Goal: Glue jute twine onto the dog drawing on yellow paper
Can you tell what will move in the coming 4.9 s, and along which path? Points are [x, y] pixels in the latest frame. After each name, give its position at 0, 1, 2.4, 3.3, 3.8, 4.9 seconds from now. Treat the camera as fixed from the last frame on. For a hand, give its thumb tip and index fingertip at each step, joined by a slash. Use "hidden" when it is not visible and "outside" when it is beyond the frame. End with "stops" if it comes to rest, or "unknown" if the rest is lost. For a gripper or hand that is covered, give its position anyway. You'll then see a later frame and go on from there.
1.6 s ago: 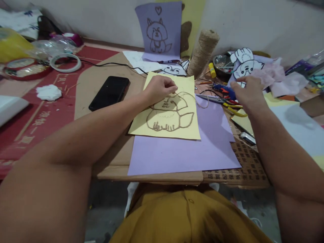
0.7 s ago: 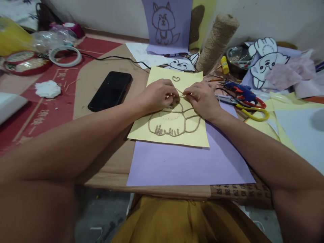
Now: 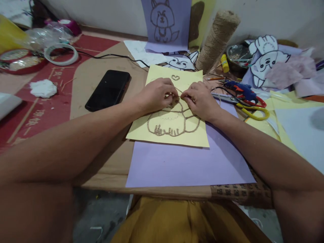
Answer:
left hand: [170, 96]/[178, 98] [170, 97]/[175, 96] [162, 81]/[168, 82] [160, 85]/[164, 87] stops

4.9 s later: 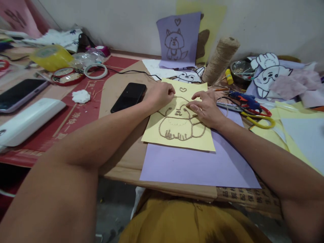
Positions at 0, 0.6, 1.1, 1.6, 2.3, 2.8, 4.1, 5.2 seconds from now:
yellow paper with dog drawing: [180, 116] [180, 116] [180, 116] [180, 116] [179, 114] [183, 109] [187, 72] [182, 67]
left hand: [170, 93]/[175, 95] [170, 94]/[175, 95] [170, 93]/[174, 95] [170, 91]/[169, 91] [164, 94]/[160, 84] unknown
right hand: [189, 104]/[185, 107] [187, 107]/[182, 106] [190, 105]/[183, 103] [200, 98]/[194, 93] [200, 96]/[202, 90] [202, 94]/[213, 78] [222, 72]/[220, 75] [207, 86]/[204, 92]

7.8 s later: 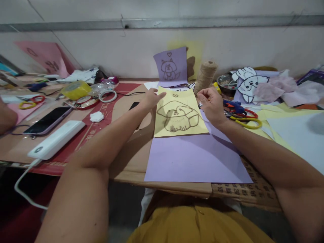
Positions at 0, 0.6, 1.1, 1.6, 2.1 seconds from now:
right hand: [198, 94]/[198, 96] [193, 94]/[185, 95] [208, 81]/[200, 73] [204, 89]/[195, 74] [207, 91]/[204, 53]

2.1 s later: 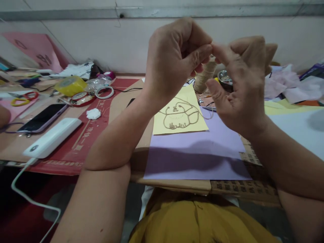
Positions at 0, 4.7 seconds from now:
left hand: [266, 9]/[246, 22] [203, 34]/[194, 66]

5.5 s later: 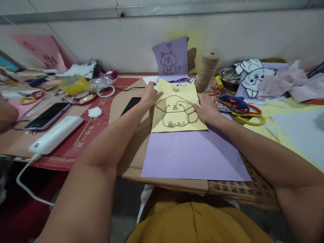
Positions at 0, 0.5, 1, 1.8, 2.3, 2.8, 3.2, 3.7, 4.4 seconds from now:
yellow paper with dog drawing: [178, 107] [177, 92] [179, 87] [180, 94] [182, 111] [182, 117] stops
left hand: [163, 93]/[157, 87] [163, 76]/[163, 76] unknown
right hand: [193, 105]/[195, 98] [195, 94]/[205, 84] [194, 95]/[196, 91] [200, 95]/[204, 87] [191, 104]/[185, 103] [190, 109]/[188, 112] [190, 106]/[187, 108] [187, 111]/[186, 112] [185, 111]/[185, 115]

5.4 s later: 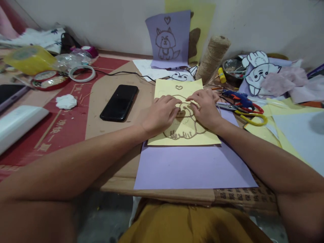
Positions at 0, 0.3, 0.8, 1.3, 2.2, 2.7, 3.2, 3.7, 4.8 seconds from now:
long strand of jute twine: hidden hidden hidden hidden hidden [193, 99] [192, 100] [208, 115] [206, 112]
left hand: [177, 109]/[181, 104] [163, 105]/[172, 106] [164, 110]/[170, 113] [164, 110]/[169, 112] [164, 109]/[169, 111] [168, 107]/[171, 108] [187, 103]/[188, 103] [192, 106]/[193, 107] [192, 103]/[194, 103]
right hand: [191, 103]/[185, 103] [188, 105]/[183, 111] [190, 106]/[184, 111] [193, 104]/[184, 104] [195, 105]/[194, 107] [196, 100]/[191, 101] [196, 100]/[191, 98] [256, 100]/[251, 99] unknown

